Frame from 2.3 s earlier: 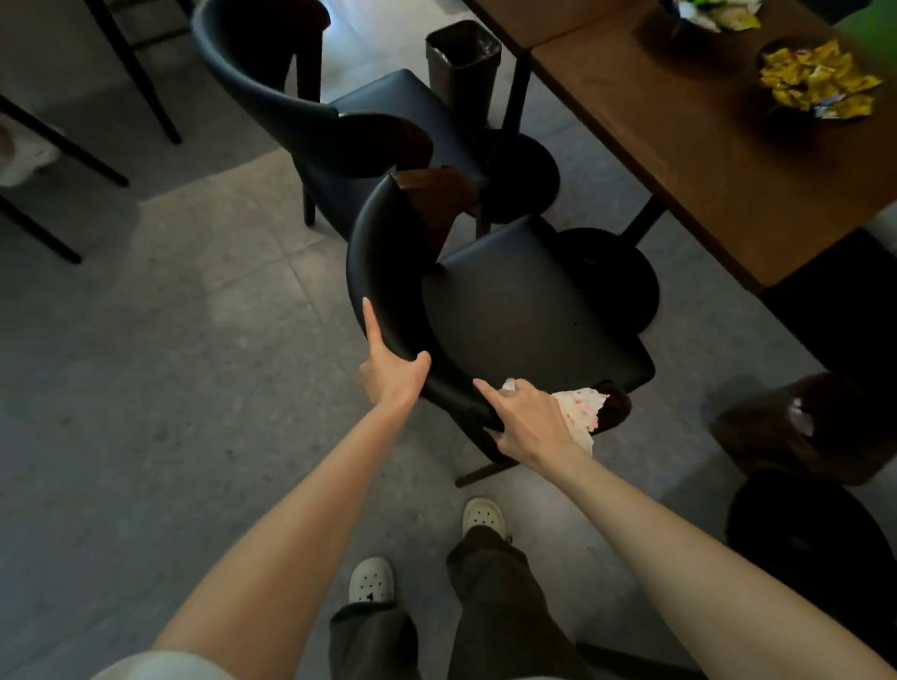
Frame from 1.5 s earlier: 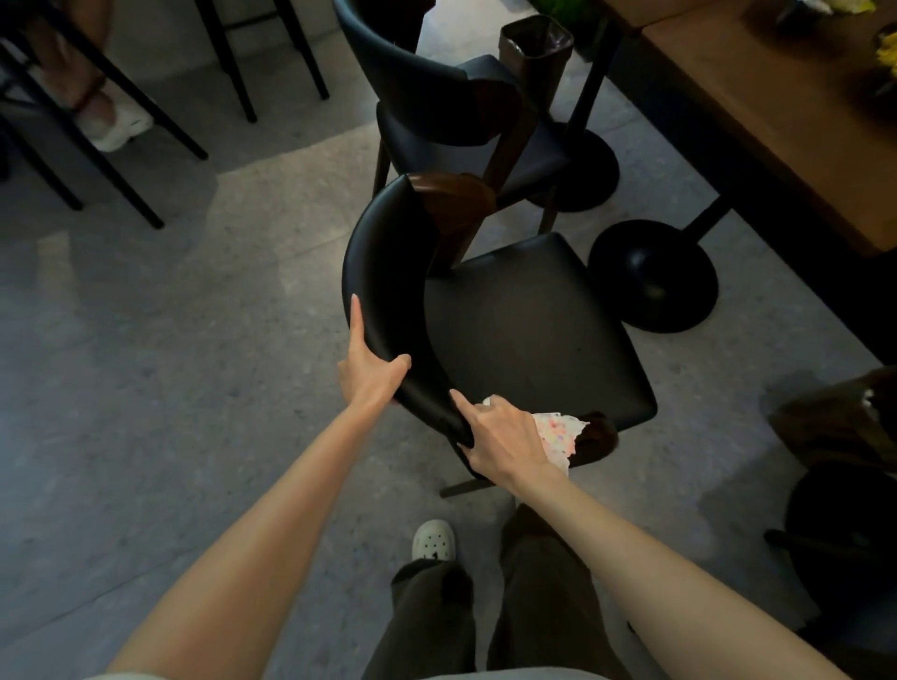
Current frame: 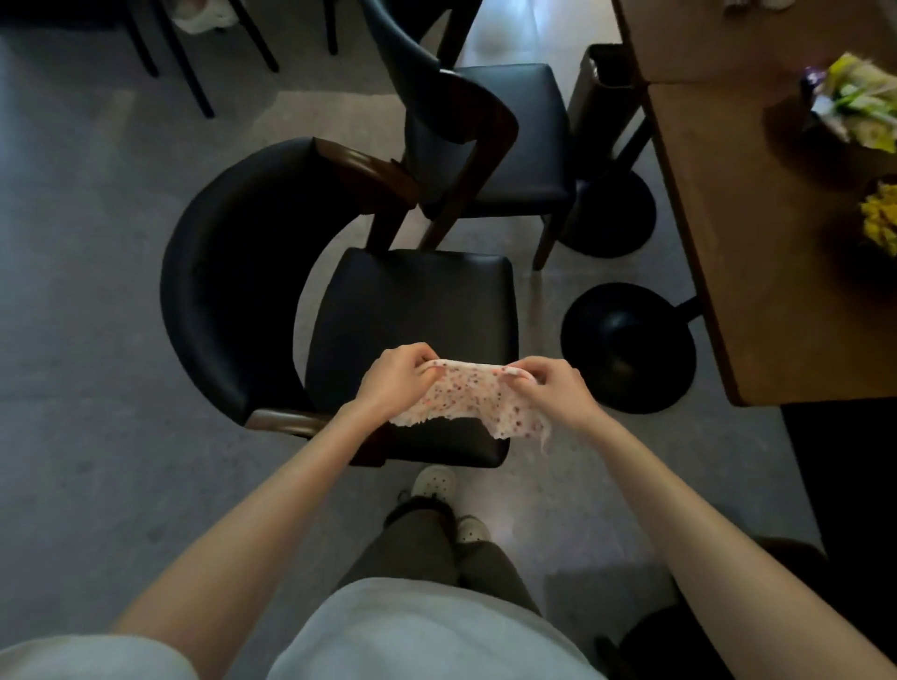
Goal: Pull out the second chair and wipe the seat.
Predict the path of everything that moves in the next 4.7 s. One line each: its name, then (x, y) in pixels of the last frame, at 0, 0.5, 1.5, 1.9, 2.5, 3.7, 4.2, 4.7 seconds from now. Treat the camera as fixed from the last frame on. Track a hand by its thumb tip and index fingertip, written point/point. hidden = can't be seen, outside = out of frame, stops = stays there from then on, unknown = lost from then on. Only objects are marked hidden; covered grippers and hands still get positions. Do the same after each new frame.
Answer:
white cloth with pink dots: (474, 397) (465, 317) (437, 356) (417, 377) (379, 367) (404, 370) (387, 336) (418, 359)
left hand: (442, 365)/(441, 363) (429, 321)/(429, 313) (434, 374)/(433, 368) (399, 397)/(390, 386) (379, 424)/(363, 414) (380, 383)/(370, 389) (350, 367)/(348, 368) (390, 385)/(385, 387)
right hand: (504, 372)/(499, 374) (494, 301)/(490, 300) (439, 361)/(429, 354) (423, 397)/(397, 381) (360, 389)/(354, 382) (391, 358)/(387, 351) (384, 298)/(383, 297) (433, 317)/(431, 314)

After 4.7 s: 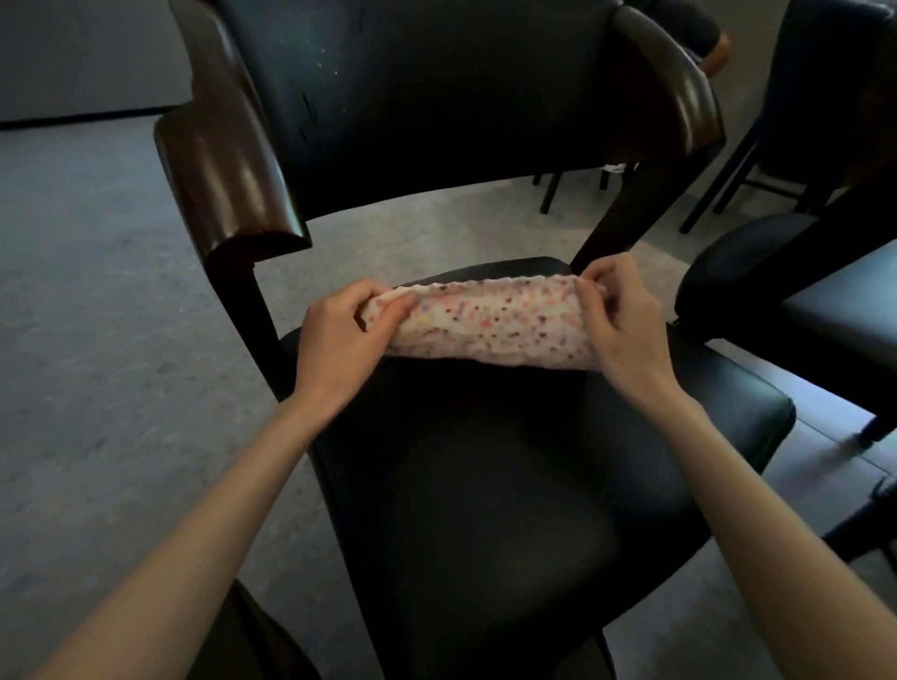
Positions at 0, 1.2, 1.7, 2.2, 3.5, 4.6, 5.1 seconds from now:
white cloth with pink dots: (491, 322) (403, 350) (327, 322) (371, 305) (409, 297) (430, 272) (372, 360)
left hand: (410, 295)/(402, 304) (354, 382)/(346, 344) (347, 403)/(327, 372) (347, 401)/(329, 374) (357, 395)/(344, 358) (339, 397)/(337, 363) (329, 401)/(328, 366)
right hand: (578, 282)/(579, 279) (388, 361)/(393, 317) (323, 316)/(312, 302) (361, 305)/(385, 300) (404, 289)/(413, 301) (431, 277)/(425, 272) (379, 371)/(358, 358)

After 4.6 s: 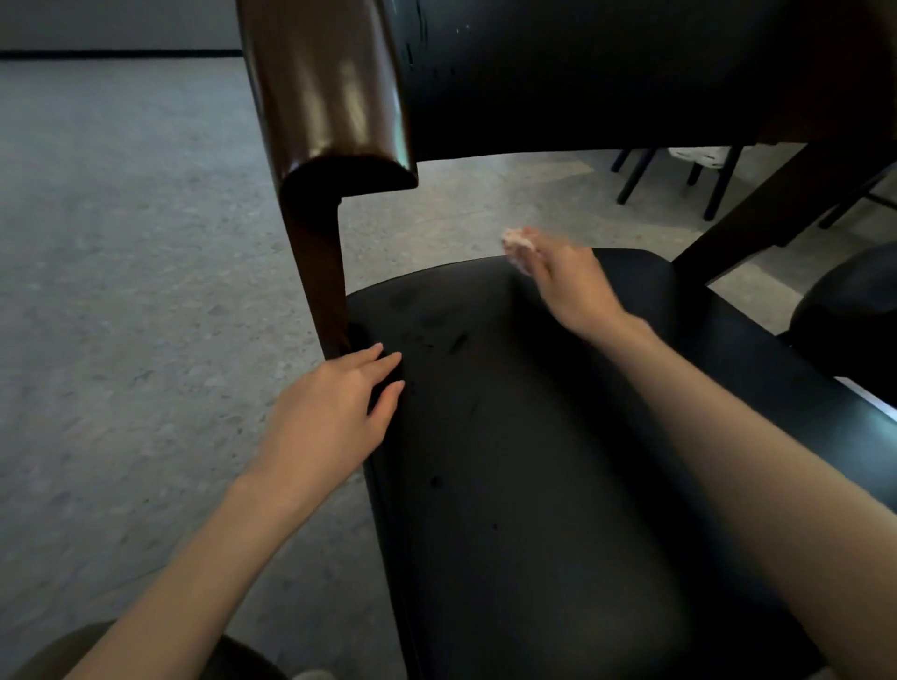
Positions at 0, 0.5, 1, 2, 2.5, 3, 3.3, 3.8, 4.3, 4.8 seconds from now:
white cloth with pink dots: (519, 247) (441, 340) (408, 276) (399, 290) (439, 310) (409, 307) (447, 415) (456, 368) (512, 518) (641, 373)
left hand: (401, 378)/(402, 338) (390, 381)/(392, 339) (382, 387)/(385, 346) (355, 396)/(353, 353) (359, 396)/(359, 362) (362, 387)/(361, 356) (358, 402)/(361, 362) (380, 395)/(381, 359) (389, 393)/(390, 356) (438, 398)/(436, 358)
right hand: (521, 253)/(511, 246) (449, 354)/(425, 335) (402, 274)/(403, 290) (396, 292)/(387, 292) (430, 305)/(415, 317) (393, 315)/(376, 312) (414, 452)/(391, 424) (444, 376)/(439, 343) (505, 541)/(475, 470) (629, 390)/(616, 356)

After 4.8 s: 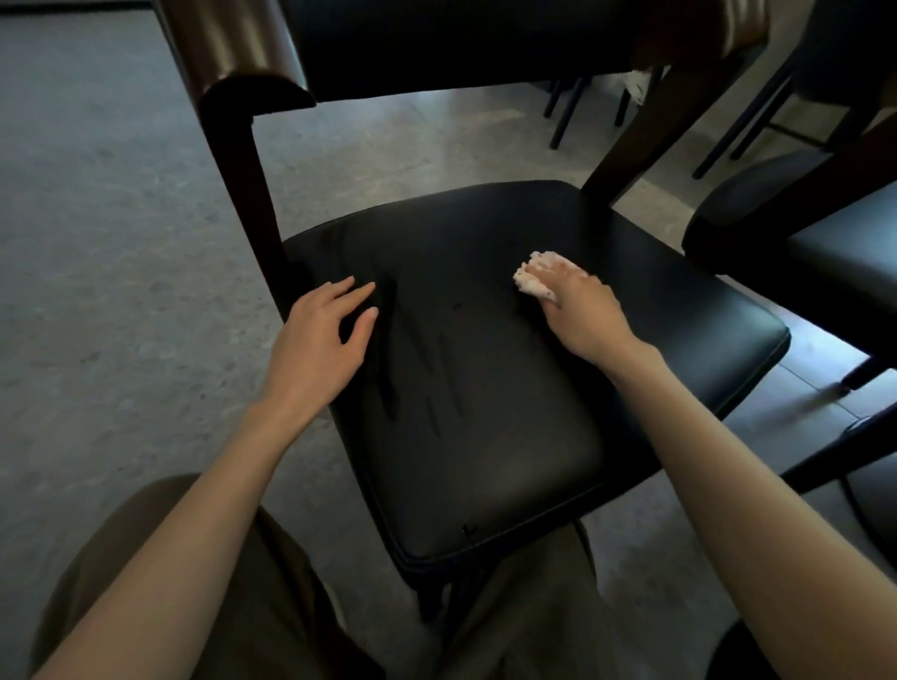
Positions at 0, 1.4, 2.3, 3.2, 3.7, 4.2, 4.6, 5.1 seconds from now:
white cloth with pink dots: (544, 276) (519, 263) (420, 286) (449, 245) (388, 204) (388, 233) (335, 256) (321, 228)
left hand: (372, 310)/(368, 279) (341, 309)/(337, 276) (324, 308)/(326, 277) (325, 311)/(323, 279) (326, 313)/(322, 282) (327, 316)/(324, 282) (325, 312)/(325, 283) (322, 318)/(325, 285)
right hand: (534, 290)/(524, 265) (513, 271)/(501, 255) (439, 304)/(404, 286) (466, 264)/(438, 238) (398, 227)/(378, 196) (387, 217)/(391, 213) (332, 271)/(326, 260) (321, 225)/(322, 238)

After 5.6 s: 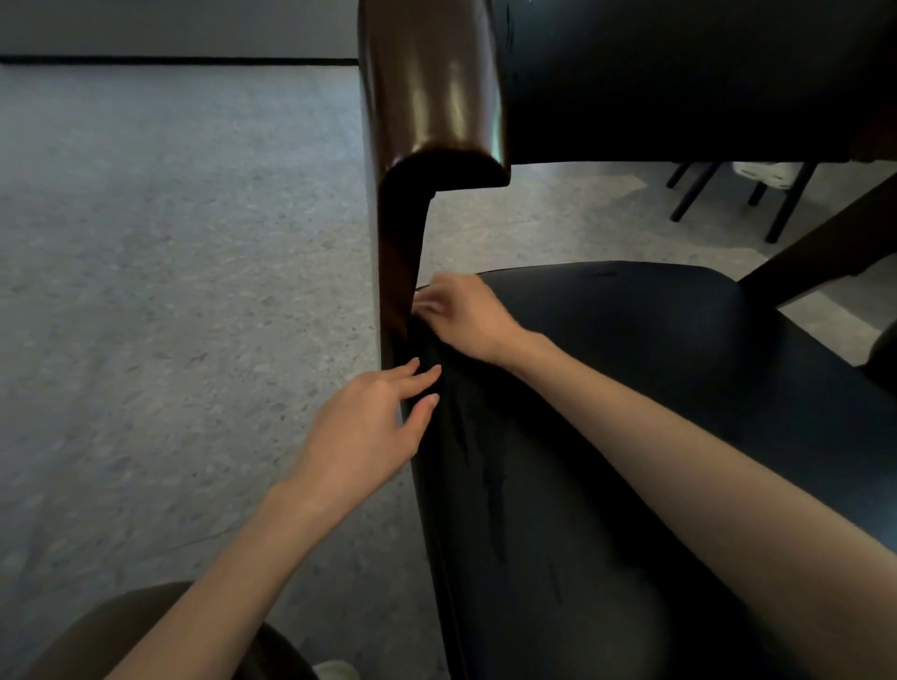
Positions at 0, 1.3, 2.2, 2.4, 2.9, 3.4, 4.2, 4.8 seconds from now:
white cloth with pink dots: (419, 299) (452, 417) (491, 556) (494, 365) (497, 512) (490, 550) (561, 658) outside
left hand: (434, 393)/(443, 356) (413, 390)/(434, 356) (416, 396)/(440, 362) (415, 401)/(425, 362) (419, 412)/(425, 371) (421, 413)/(427, 374) (480, 434)/(489, 400) (514, 437)/(518, 403)
right hand: (415, 307)/(406, 313) (444, 436)/(425, 412) (503, 564)/(471, 553) (500, 377)/(488, 346) (523, 520)/(503, 507) (519, 563)/(492, 546) (597, 677)/(563, 634) outside

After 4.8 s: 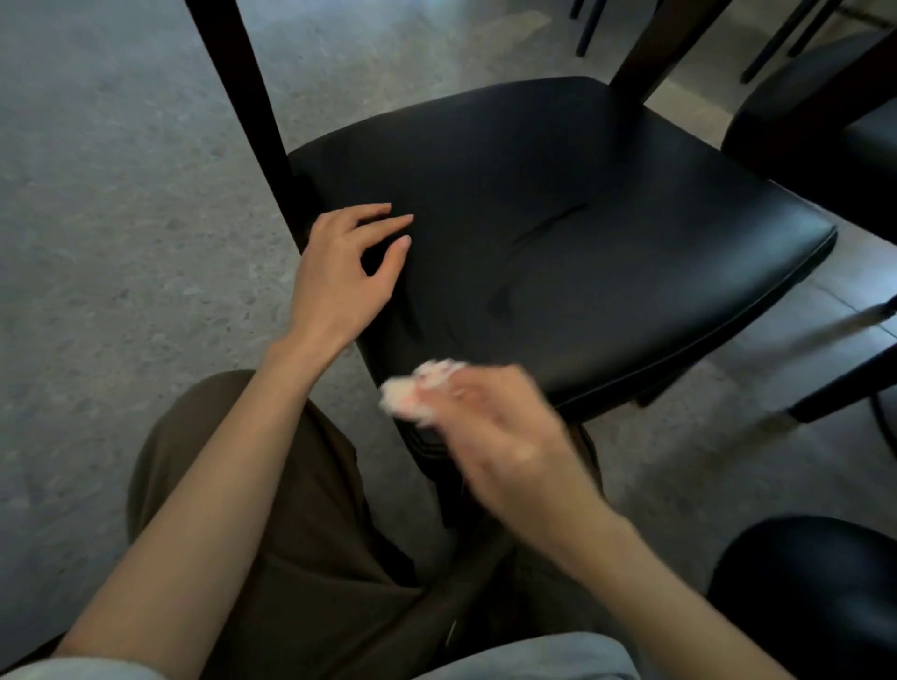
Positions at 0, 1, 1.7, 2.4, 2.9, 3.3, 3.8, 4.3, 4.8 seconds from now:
white cloth with pink dots: (418, 391) (490, 349) (676, 232) (504, 224) (543, 187) (538, 218) (511, 75) (504, 83) (498, 89)
left hand: (404, 235)/(405, 210) (451, 211)/(452, 192) (475, 201)/(480, 181) (457, 193)/(459, 170) (458, 193)/(460, 173) (456, 190)/(455, 154) (450, 148)/(442, 125) stops
right hand: (449, 398)/(423, 374) (512, 366)/(498, 340) (687, 231)/(677, 224) (508, 233)/(497, 231) (562, 186)/(535, 191) (525, 236)/(523, 186) (511, 85)/(504, 60) (510, 86)/(501, 87) (502, 98)/(490, 89)

